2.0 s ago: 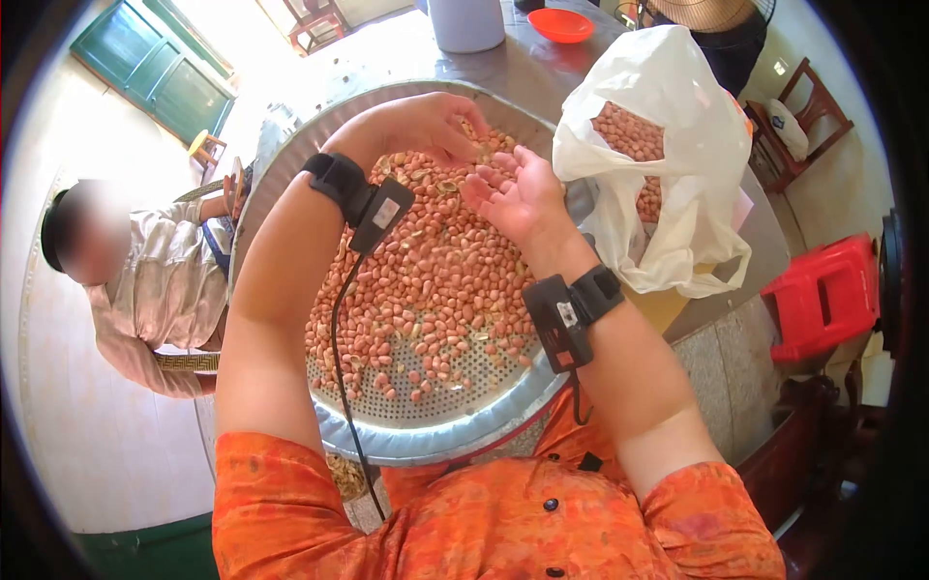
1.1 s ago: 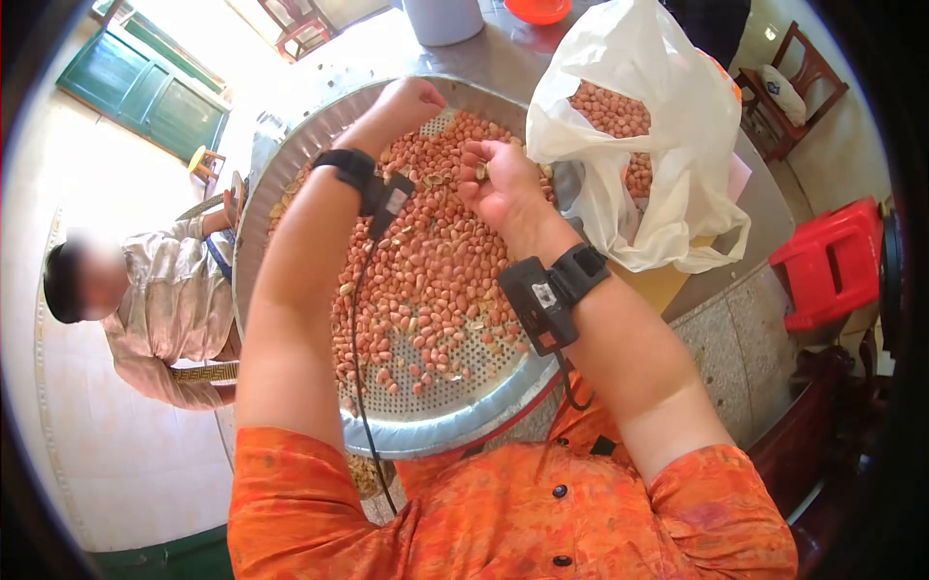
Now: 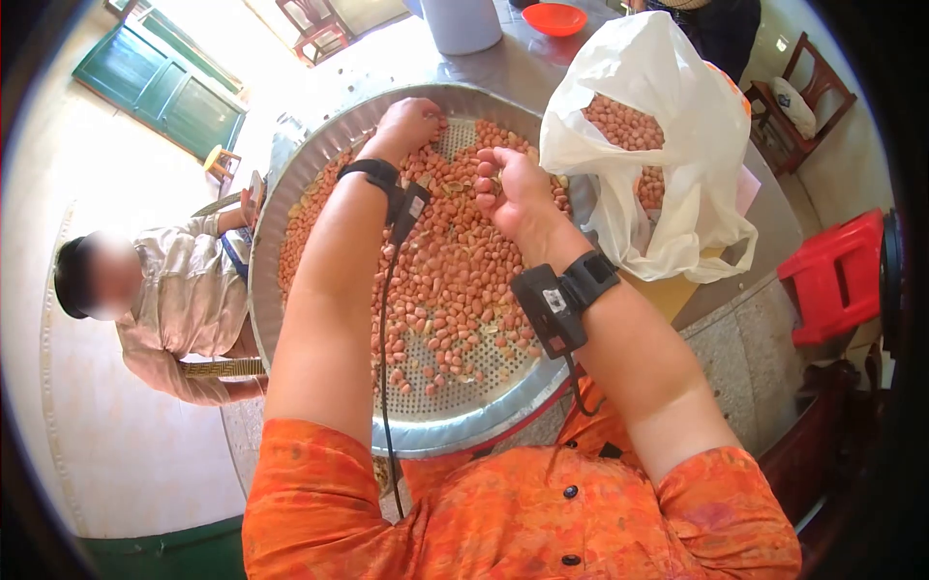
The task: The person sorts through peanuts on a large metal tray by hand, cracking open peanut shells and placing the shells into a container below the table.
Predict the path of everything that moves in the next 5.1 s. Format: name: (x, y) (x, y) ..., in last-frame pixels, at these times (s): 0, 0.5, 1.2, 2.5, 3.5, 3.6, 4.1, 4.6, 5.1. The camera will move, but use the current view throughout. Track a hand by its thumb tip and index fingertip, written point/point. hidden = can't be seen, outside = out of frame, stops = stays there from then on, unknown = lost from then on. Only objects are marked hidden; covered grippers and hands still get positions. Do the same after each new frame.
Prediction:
handful of peanut shells: (496, 184) (485, 186) (475, 175) (486, 182) (465, 195) (464, 197) (459, 205) (466, 204) (468, 201)
left hand: (431, 118)/(435, 112) (440, 137)/(440, 137) (425, 178)/(434, 167) (394, 176)/(400, 157) (382, 179)/(383, 172) (382, 179)/(383, 174) (403, 178)/(408, 171) (360, 187)/(362, 181) (335, 192)/(337, 190)
right hand: (497, 149)/(487, 151) (491, 152)/(480, 155) (486, 132)/(463, 141) (477, 151)/(461, 159) (464, 151)/(436, 174) (464, 151)/(436, 175) (458, 161)/(430, 185) (442, 185)/(428, 179) (446, 180)/(432, 178)

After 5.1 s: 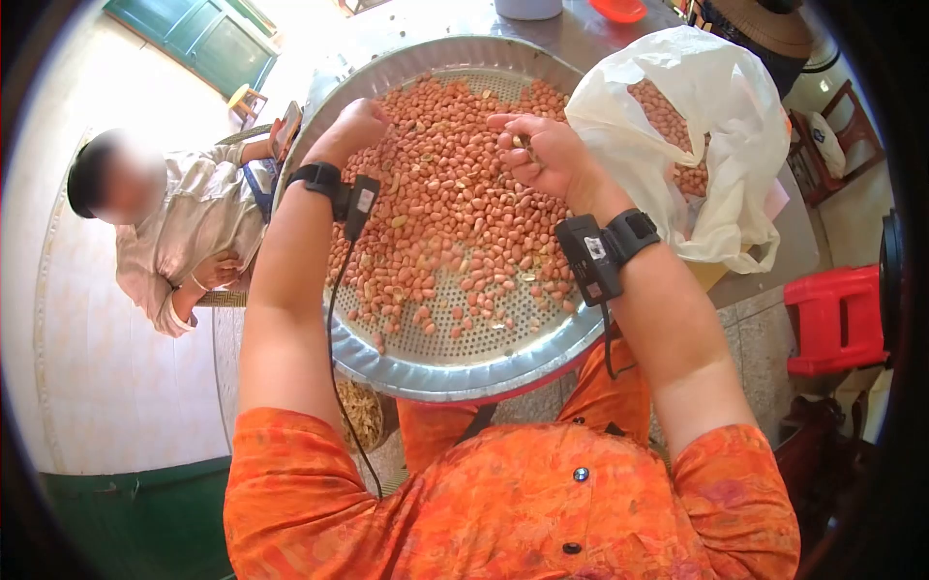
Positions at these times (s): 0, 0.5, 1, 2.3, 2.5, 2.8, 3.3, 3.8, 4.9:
handful of peanut shells: (525, 146) (502, 167) (506, 167) (503, 157) (506, 153) (506, 157) (490, 172) (490, 178) (468, 198)
left hand: (382, 124)/(382, 122) (464, 133)/(459, 115) (427, 145)/(423, 138) (365, 108)/(361, 100) (409, 111)/(409, 109) (428, 181)/(431, 176) (449, 156)/(464, 140) (394, 158)/(405, 122) (451, 153)/(477, 146)
right hand: (508, 122)/(492, 119) (475, 138)/(466, 144) (485, 140)/(478, 148) (484, 126)/(480, 141) (488, 121)/(483, 135) (489, 122)/(483, 137) (479, 123)/(456, 154) (465, 152)/(460, 157) (444, 153)/(442, 173)

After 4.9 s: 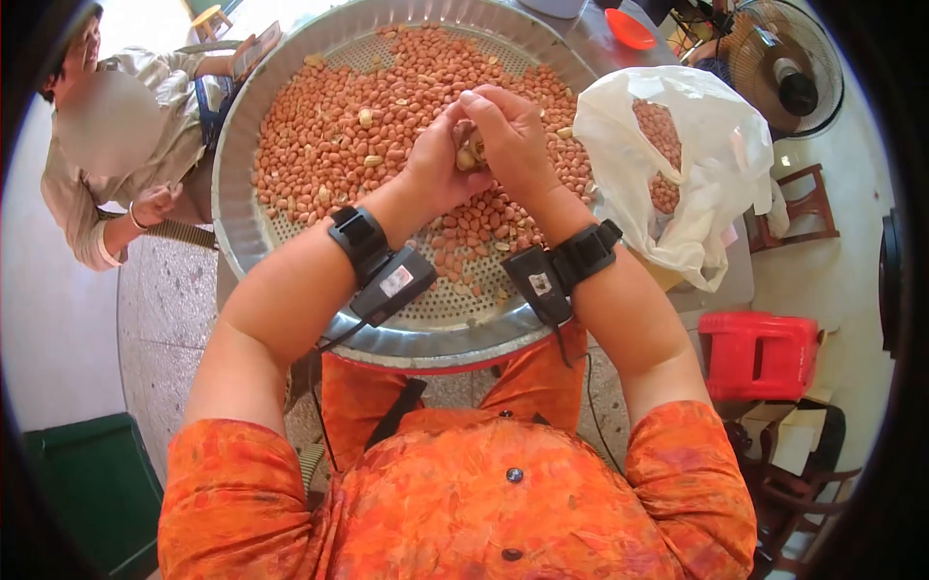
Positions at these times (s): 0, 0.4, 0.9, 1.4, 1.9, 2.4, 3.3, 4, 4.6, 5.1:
woven wicker chair: hidden hidden (300, 490) (300, 490) (300, 490) (300, 490) (587, 438) (580, 395) (310, 480) (322, 499)
left hand: (459, 102)/(489, 104) (462, 98)/(488, 113) (150, 113)/(163, 144) (181, 327)/(190, 325) (320, 375)/(327, 373) (313, 465)/(306, 445) (275, 269)/(273, 234) (314, 414)/(306, 390) (310, 442)/(301, 412) (296, 463)/(291, 432)
right hand: (472, 95)/(459, 116) (546, 64)/(518, 80) (531, 74)/(516, 101) (535, 78)/(518, 88) (594, 116)/(571, 125) (602, 452)/(603, 439) (586, 471)/(589, 447) (588, 408)/(588, 398) (581, 407)/(584, 393) (572, 377)/(581, 370)

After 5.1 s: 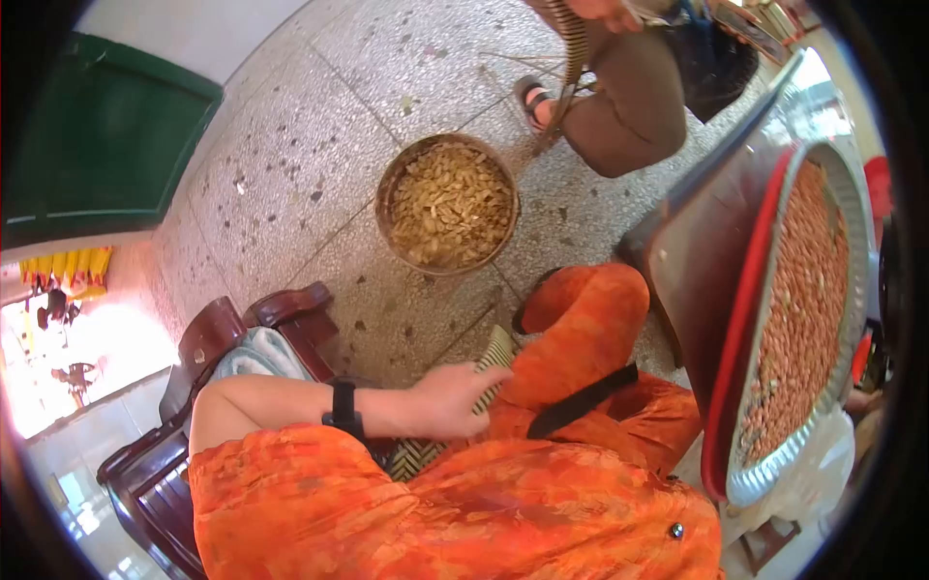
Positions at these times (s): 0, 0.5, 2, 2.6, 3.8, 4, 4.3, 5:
woven wicker chair: (436, 435) (490, 380) (545, 396) stops

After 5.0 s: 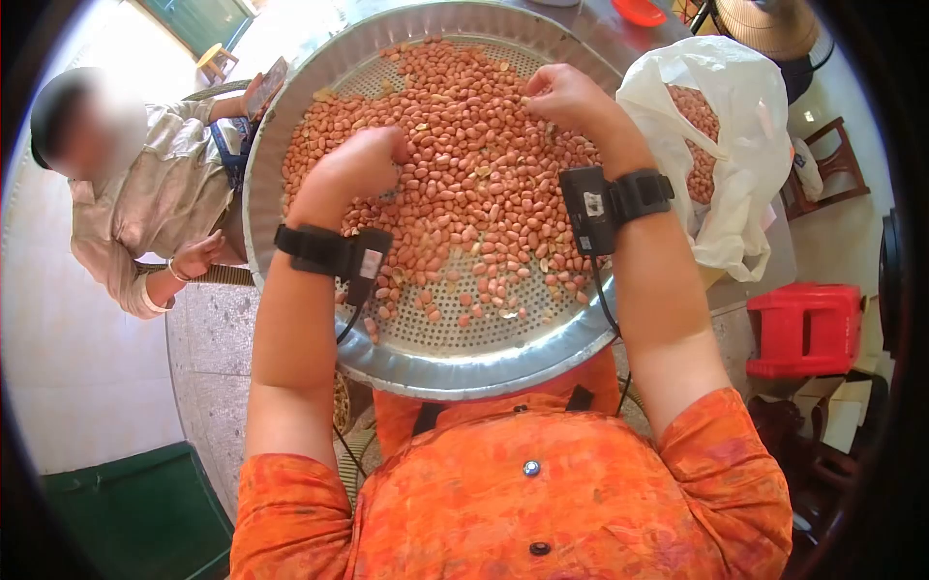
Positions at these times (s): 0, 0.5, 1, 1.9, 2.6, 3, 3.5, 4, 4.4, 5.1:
handful of peanut shells: hidden hidden hidden (448, 123) hidden hidden hidden hidden (489, 104) (469, 126)
left hand: (386, 161)/(398, 149) (312, 91)/(319, 87) (365, 119)/(357, 114) (394, 70)/(405, 73) (425, 90)/(427, 95) (428, 89)/(434, 89) (410, 82)/(425, 82) (362, 90)/(365, 92) (388, 90)/(394, 94) (336, 69)/(338, 73)
right hand: (531, 104)/(535, 89) (539, 124)/(529, 111) (466, 97)/(450, 89) (430, 89)/(420, 98) (437, 90)/(437, 99) (439, 91)/(445, 97) (441, 91)/(444, 100) (459, 115)/(459, 119) (473, 82)/(462, 77) (446, 89)/(440, 109)

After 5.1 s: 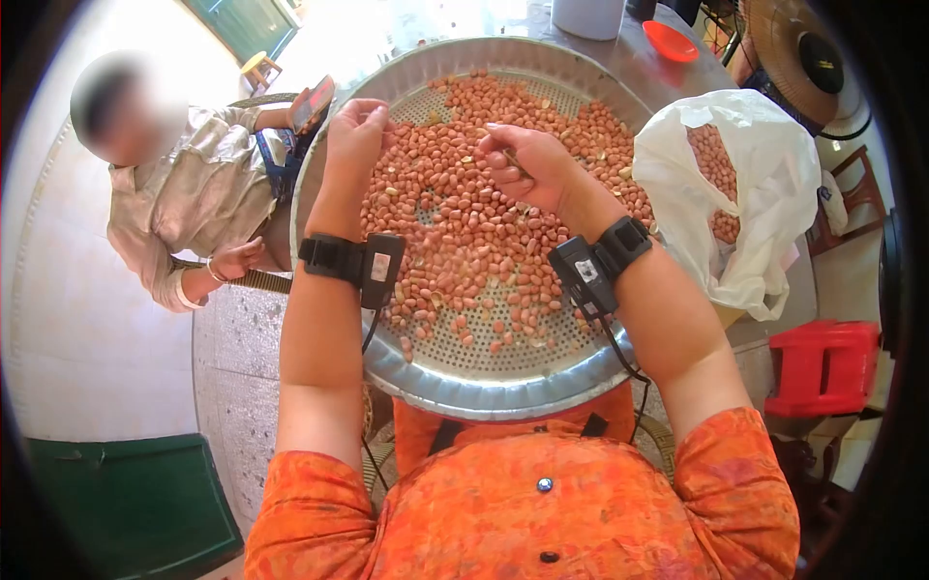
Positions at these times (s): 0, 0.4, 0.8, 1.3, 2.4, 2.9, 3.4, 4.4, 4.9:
handful of peanut shells: (512, 162) (517, 160) (513, 143) (517, 143) (512, 156) (529, 142) (530, 131) (610, 115) (552, 133)
left hand: (389, 98)/(390, 101) (435, 112)/(432, 108) (453, 80)/(447, 82) (487, 79)/(484, 79) (410, 150)/(413, 124) (406, 233)/(416, 229) (423, 207)/(426, 197) (420, 205)/(426, 201) (430, 208)/(430, 206)
right hand: (492, 125)/(486, 144) (507, 126)/(499, 137) (520, 109)/(500, 123) (532, 106)/(510, 117) (498, 114)/(485, 131) (523, 100)/(510, 109) (520, 97)/(513, 108) (613, 84)/(612, 87) (548, 95)/(543, 100)

